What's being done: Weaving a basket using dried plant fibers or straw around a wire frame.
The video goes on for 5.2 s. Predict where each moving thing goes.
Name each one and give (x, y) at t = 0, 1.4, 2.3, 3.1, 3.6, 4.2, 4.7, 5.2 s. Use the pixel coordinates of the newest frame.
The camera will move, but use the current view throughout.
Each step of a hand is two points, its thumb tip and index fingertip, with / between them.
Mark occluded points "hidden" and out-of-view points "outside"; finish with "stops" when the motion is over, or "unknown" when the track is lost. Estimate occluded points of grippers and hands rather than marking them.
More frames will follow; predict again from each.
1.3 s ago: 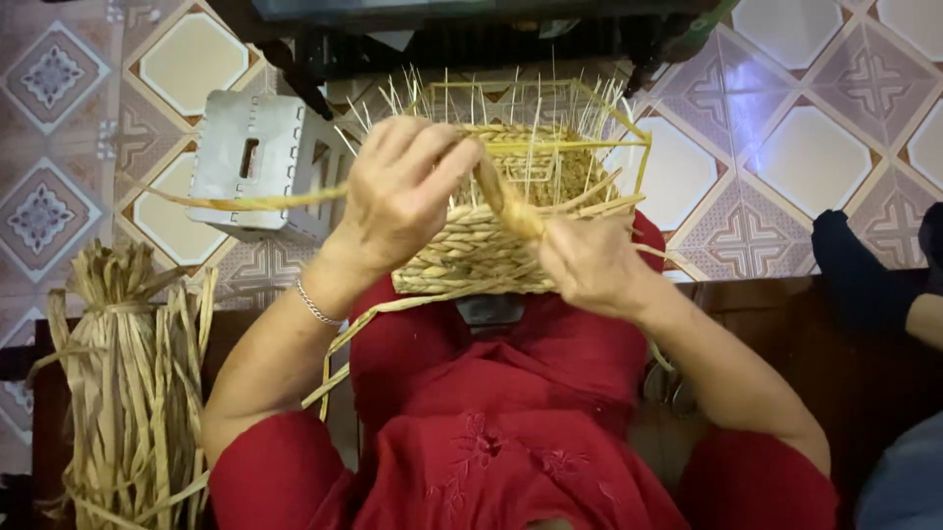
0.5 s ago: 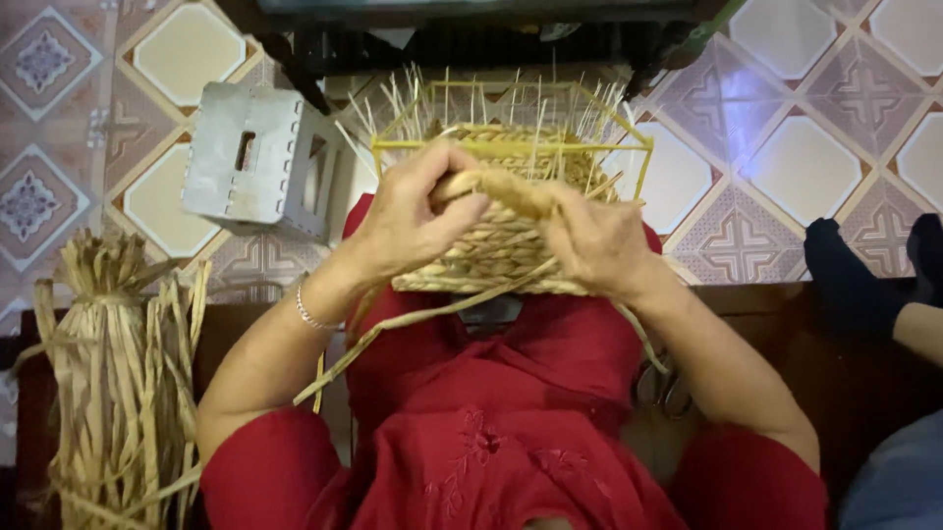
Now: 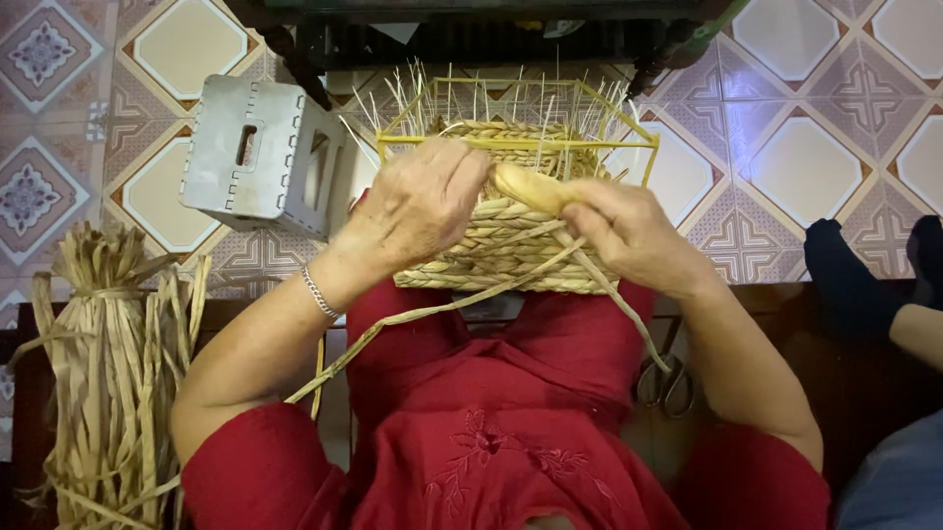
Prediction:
woven basket on yellow wire frame: (513, 194) (513, 194) (513, 194) (513, 194) (513, 194) (513, 194) (513, 194) (511, 169)
wide flat straw strand: (528, 187) (552, 211) (541, 167) (624, 139) (647, 104) (698, 131) (744, 198) (614, 203)
left hand: (476, 180)/(475, 177) (556, 238)/(547, 169) (521, 170)/(538, 131) (561, 182)/(579, 160) (702, 41)/(692, 90) (612, 216)/(610, 248) (493, 327)/(489, 349) (538, 236)/(539, 215)
right hand: (568, 214)/(548, 205) (562, 183)/(563, 175) (596, 168)/(583, 137) (690, 61)/(682, 58) outside unknown

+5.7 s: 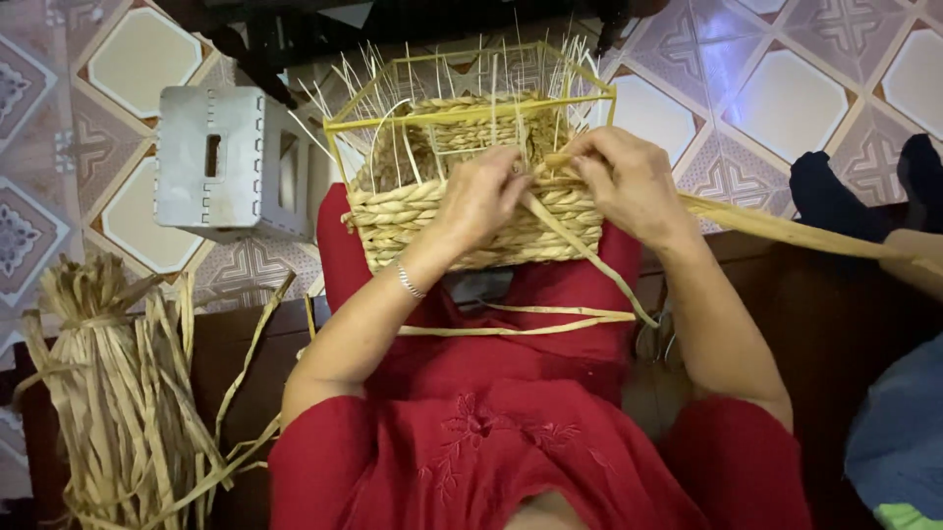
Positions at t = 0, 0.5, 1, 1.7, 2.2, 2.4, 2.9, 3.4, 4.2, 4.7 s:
wide flat straw strand: (737, 218) (705, 204) (702, 254) (582, 205) (627, 240) (627, 241) (576, 216) (588, 218) (606, 170) (606, 180)
left hand: (527, 178)/(524, 172) (516, 213)/(514, 203) (522, 163)/(523, 135) (528, 209)/(544, 196) (564, 196)/(558, 176) (555, 189)/(552, 183) (551, 160)/(557, 126) (564, 172)/(572, 167) (578, 192)/(580, 152) (556, 185)/(554, 181)
right hand: (579, 158)/(564, 159) (538, 184)/(547, 178) (561, 191)/(569, 183) (599, 146)/(605, 142) (622, 165)/(621, 163) (583, 172)/(610, 164) (600, 199)/(626, 195) (602, 225)/(606, 216) (624, 164)/(615, 155) (587, 183)/(623, 172)

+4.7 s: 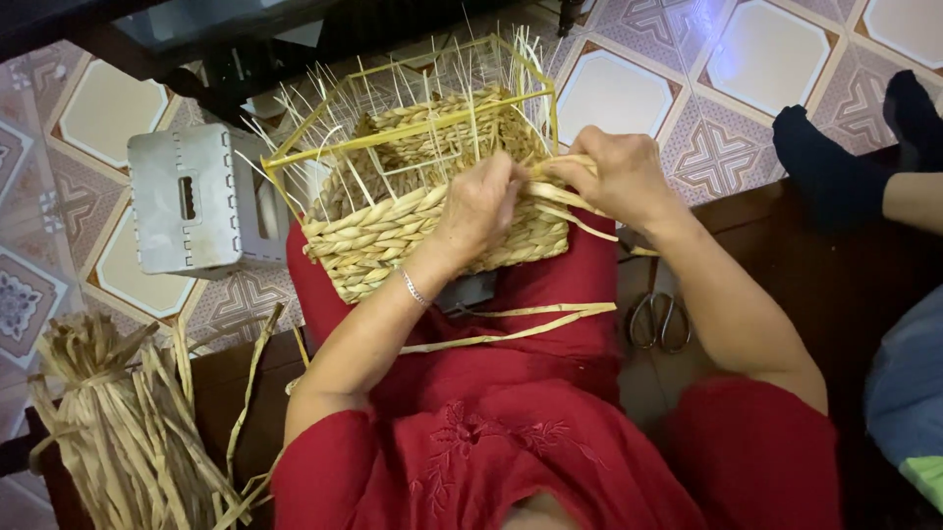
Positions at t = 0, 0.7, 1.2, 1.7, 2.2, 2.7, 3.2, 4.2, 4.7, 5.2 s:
woven basket on yellow wire frame: (421, 174) (417, 172) (411, 172) (413, 176) (410, 179) (413, 179) (402, 185) stops
wide flat straw strand: (567, 166) (618, 161) (562, 173) (552, 172) (564, 179) (563, 185) (600, 192) stops
long thin straw strand: (498, 337) (498, 337) (498, 337) (498, 337) (498, 337) (498, 337) (546, 302) (652, 124) (604, 47) (650, 51)
left hand: (516, 179)/(511, 175) (527, 163)/(542, 139) (532, 178)/(540, 148) (523, 159)/(521, 135) (531, 166)/(529, 162) (543, 165)/(545, 159) (520, 314)/(522, 303) (539, 205)/(547, 181) (585, 69)/(572, 86) (560, 79)/(565, 74)
right hand: (547, 172)/(580, 157) (569, 208)/(570, 176) (557, 145)/(560, 143) (583, 142)/(584, 145) (560, 139)/(550, 108) (611, 149)/(600, 154) (653, 145)/(646, 146) (784, 1)/outside unknown

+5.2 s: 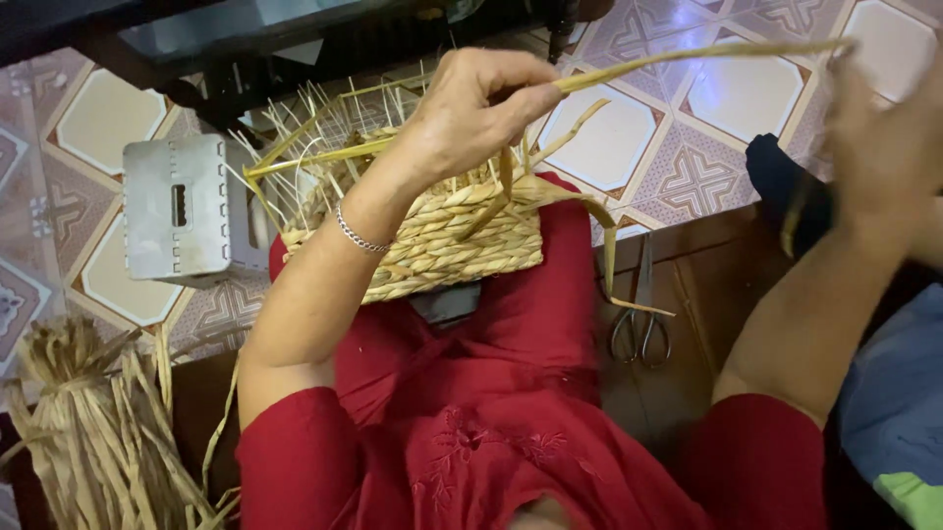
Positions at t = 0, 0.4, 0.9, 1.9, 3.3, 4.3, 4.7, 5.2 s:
woven basket on yellow wire frame: (395, 191) (395, 191) (392, 178) (397, 177) (422, 194) (466, 182) (448, 180) (446, 185)
wide flat straw strand: (592, 206) (592, 206) (592, 206) (537, 195) (494, 163) (494, 163) (456, 171) (441, 214)
long thin straw strand: (634, 65) (596, 84) (716, 151) hidden hidden hidden hidden hidden
left hand: (552, 91)/(556, 87) (520, 105)/(530, 107) (504, 176)/(513, 165) (510, 177)/(514, 186) (424, 173)/(434, 194) (327, 218)/(330, 230) (323, 220)/(312, 203) (338, 230)/(346, 220)

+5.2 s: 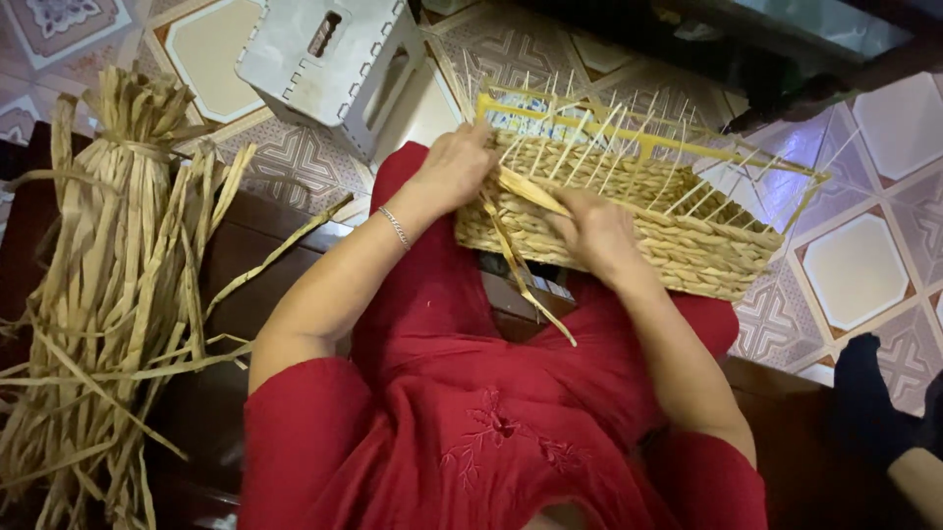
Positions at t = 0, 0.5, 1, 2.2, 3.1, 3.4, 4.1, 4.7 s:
wide flat straw strand: (538, 194) (532, 191) (619, 183) (647, 206) (555, 212) (574, 208) (565, 206) (554, 208)
left hand: (479, 164)/(490, 160) (500, 162)/(497, 167) (491, 208)/(501, 178) (497, 160)/(494, 138) (511, 207)/(511, 184) (520, 191)/(509, 174) (506, 184)/(519, 141) (500, 176)/(510, 153)
right hand: (549, 219)/(559, 200) (529, 200)/(540, 181) (519, 174)/(520, 170) (527, 195)/(545, 201) (561, 146)/(567, 146) (569, 174)/(571, 166) (577, 167)/(575, 171) (572, 172)/(576, 176)

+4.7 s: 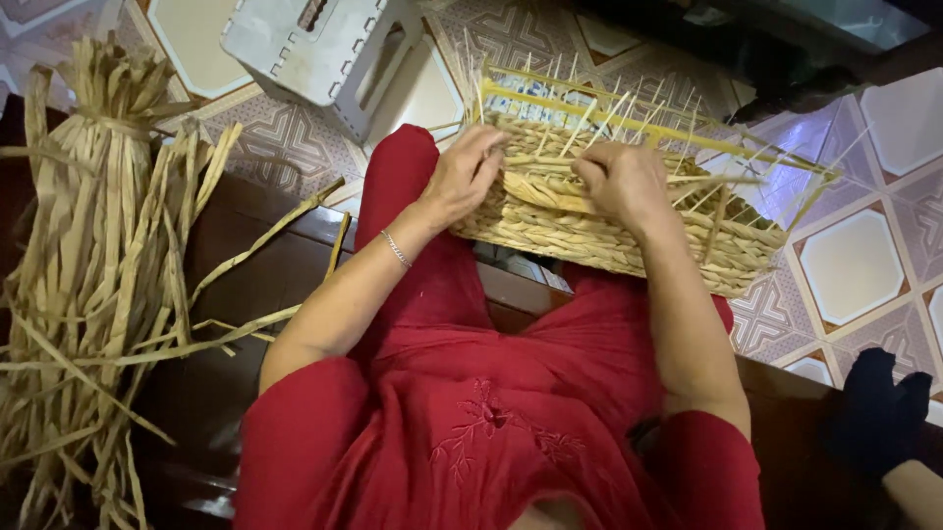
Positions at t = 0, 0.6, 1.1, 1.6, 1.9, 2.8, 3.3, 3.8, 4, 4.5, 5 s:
wide flat straw strand: (553, 196) (617, 201) (569, 207) (604, 210) (616, 228) (616, 228) (616, 228) (616, 228) (616, 228) (621, 226) (640, 239)
thin straw strand with dark tip: (265, 238) (265, 238) (265, 238) (265, 238) (265, 238) (403, 213) (712, 177) (632, 195) (594, 180) (633, 207) (632, 195)
left hand: (499, 161)/(510, 138) (503, 171)/(499, 162) (509, 136)/(503, 128) (521, 154)/(519, 130) (421, 116)/(429, 101) (574, 181)/(566, 194) (599, 226)/(585, 227) (511, 140)/(507, 122) (516, 147)/(513, 138) (502, 185)/(511, 178) (513, 149)/(525, 130)
right hand: (574, 160)/(577, 164) (526, 165)/(552, 166) (604, 213)/(623, 212) (710, 251)/(735, 247) (777, 249)/(804, 246) (597, 169)/(579, 149) (923, 131)/(906, 126) (915, 164)/(921, 159) (625, 156)/(621, 156) (536, 169)/(544, 172) (557, 205)/(567, 190)

